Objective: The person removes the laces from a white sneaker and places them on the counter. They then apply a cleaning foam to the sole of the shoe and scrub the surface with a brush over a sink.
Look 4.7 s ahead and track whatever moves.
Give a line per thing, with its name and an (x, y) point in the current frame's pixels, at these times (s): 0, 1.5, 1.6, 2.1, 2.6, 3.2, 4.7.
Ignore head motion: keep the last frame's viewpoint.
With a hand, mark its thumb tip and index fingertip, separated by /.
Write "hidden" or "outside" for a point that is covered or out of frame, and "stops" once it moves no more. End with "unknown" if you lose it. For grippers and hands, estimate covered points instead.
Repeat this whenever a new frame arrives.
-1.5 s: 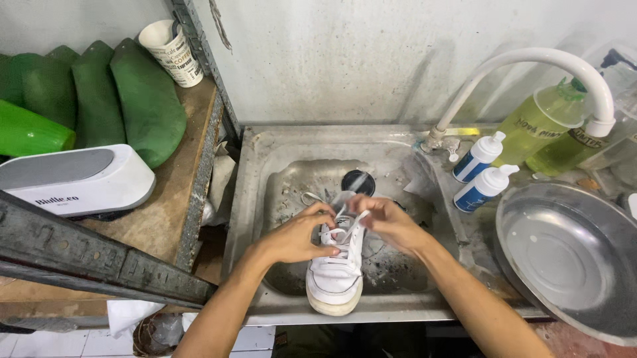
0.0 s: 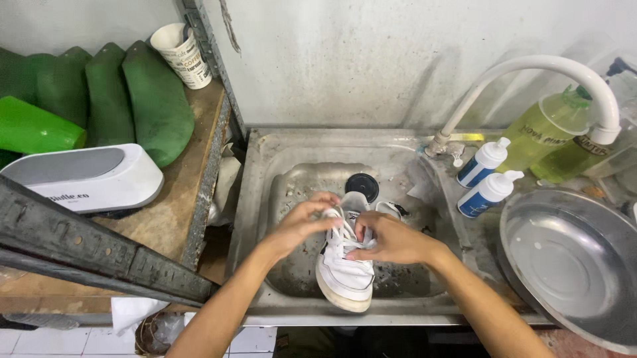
white sneaker: (345, 259) (350, 262) (351, 261) (350, 261) (352, 259) (353, 260) (362, 237)
white shoelace: (341, 239) (353, 254) (355, 252) (351, 250) (350, 245) (354, 235) (384, 198)
left hand: (342, 223)/(343, 221) (350, 246)/(355, 223) (345, 237)/(349, 234) (334, 236)/(347, 236) (349, 216)/(348, 222) (347, 224)/(350, 223) (346, 206)/(339, 226)
right hand: (347, 261)/(361, 241) (356, 248)/(354, 245) (354, 241)/(353, 240) (358, 242)/(357, 236) (347, 244)/(352, 230) (354, 221)/(355, 221) (391, 184)/(395, 193)

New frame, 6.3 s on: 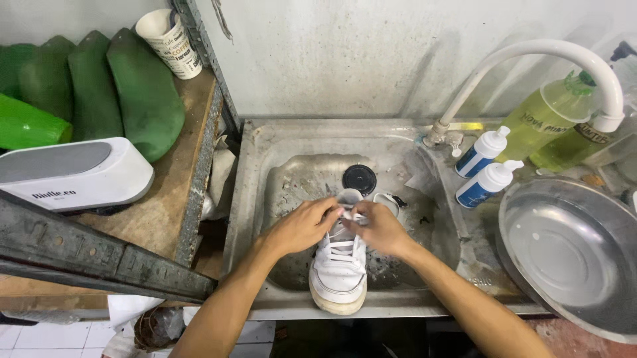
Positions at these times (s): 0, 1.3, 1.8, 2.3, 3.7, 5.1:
white shoelace: (345, 231) (372, 231) (372, 231) (372, 231) (319, 213) (330, 250)
left hand: (338, 214)/(331, 225) (339, 240)/(349, 242) (342, 238)/(351, 239) (345, 238)/(354, 239) (304, 179)/(305, 182) (318, 221)/(342, 215)

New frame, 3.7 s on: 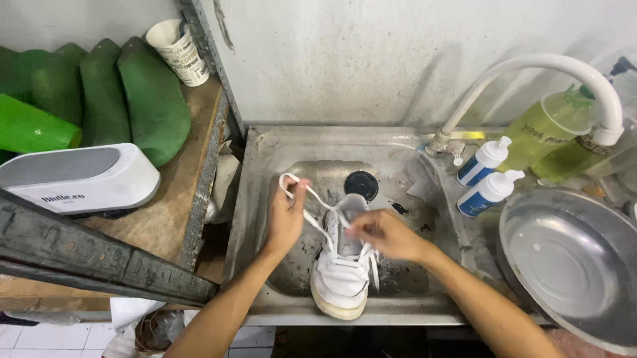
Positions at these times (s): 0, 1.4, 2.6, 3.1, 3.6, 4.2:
white shoelace: (320, 219) (331, 256) (347, 248) (352, 251) (352, 243) (339, 228)
left hand: (306, 185)/(308, 188) (320, 227)/(343, 221) (340, 233)/(349, 231) (360, 243)/(347, 238) (350, 219)/(350, 217) (343, 209)/(349, 210)
right hand: (350, 234)/(346, 242) (337, 258)/(347, 258) (354, 247)/(352, 248) (349, 226)/(354, 228) (357, 230)/(355, 237) (353, 238)/(351, 240)

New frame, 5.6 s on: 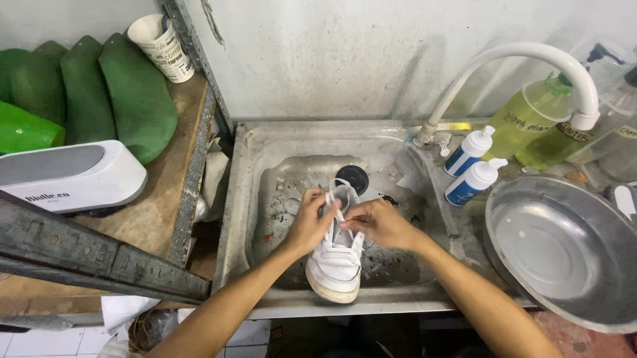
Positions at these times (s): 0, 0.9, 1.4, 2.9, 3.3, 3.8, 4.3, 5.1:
white shoelace: (337, 217) (332, 227) (330, 222) (334, 241) (335, 223) (348, 213) (343, 212) (344, 211)
left hand: (338, 207)/(337, 207) (338, 222)/(332, 221) (332, 209)/(332, 213) (333, 214)/(332, 217) (330, 207)/(335, 208) (333, 229)/(329, 229) (335, 209)/(341, 202) (330, 207)/(340, 203)
right hand: (341, 229)/(341, 230) (328, 248)/(338, 245) (334, 248)/(345, 249) (337, 235)/(337, 232) (340, 231)/(339, 221) (364, 195)/(360, 197) (348, 203)/(348, 203) (362, 190)/(356, 198)

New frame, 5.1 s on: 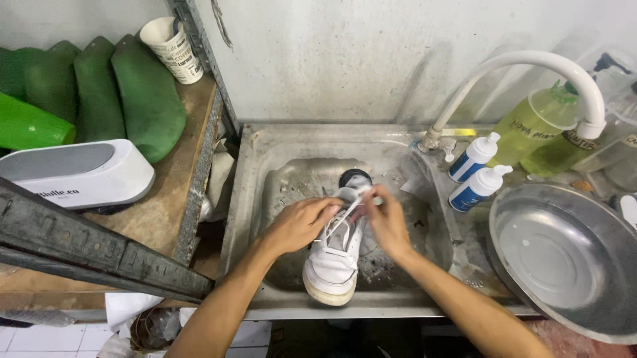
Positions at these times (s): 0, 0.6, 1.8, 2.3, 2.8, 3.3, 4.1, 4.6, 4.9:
white shoelace: (347, 214) (358, 200) (292, 309) (320, 249) (319, 256) (319, 240) (311, 205) (305, 212) (326, 219)
left hand: (334, 209)/(343, 205) (338, 220)/(337, 227) outside (359, 187)/(347, 175) (309, 263)/(321, 246) (306, 243)/(320, 241) (295, 205)/(298, 217) (296, 208)/(298, 205) (318, 259)/(312, 244)
right hand: (366, 193)/(359, 201) (355, 196)/(353, 207) (335, 217)/(346, 227) (320, 272)/(318, 266) (331, 260)/(327, 260) (328, 250)/(323, 239) (343, 222)/(342, 222) (345, 227)/(346, 227) (343, 229)/(344, 232)

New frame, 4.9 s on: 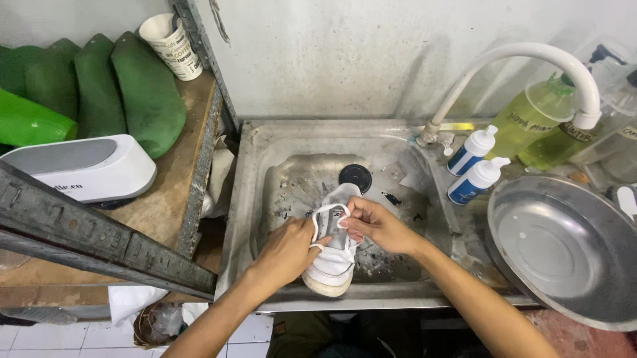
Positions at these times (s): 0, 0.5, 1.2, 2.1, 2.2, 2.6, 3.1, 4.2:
white shoelace: (326, 212) (324, 206) (337, 233) (331, 198) (321, 194) (389, 205) outside (581, 335)
left hand: (319, 252)/(313, 237) (322, 242)/(326, 229) (333, 254)/(333, 245) (319, 235)/(331, 232) (323, 202)/(331, 199) (402, 201)/(417, 191) outside (431, 260)/(420, 261)
right hand: (342, 222)/(344, 225) (343, 224)/(345, 227) (349, 235)/(345, 247) (336, 218)/(336, 208) (321, 234)/(317, 191) (407, 228)/(392, 242) outside (541, 331)/(539, 312)

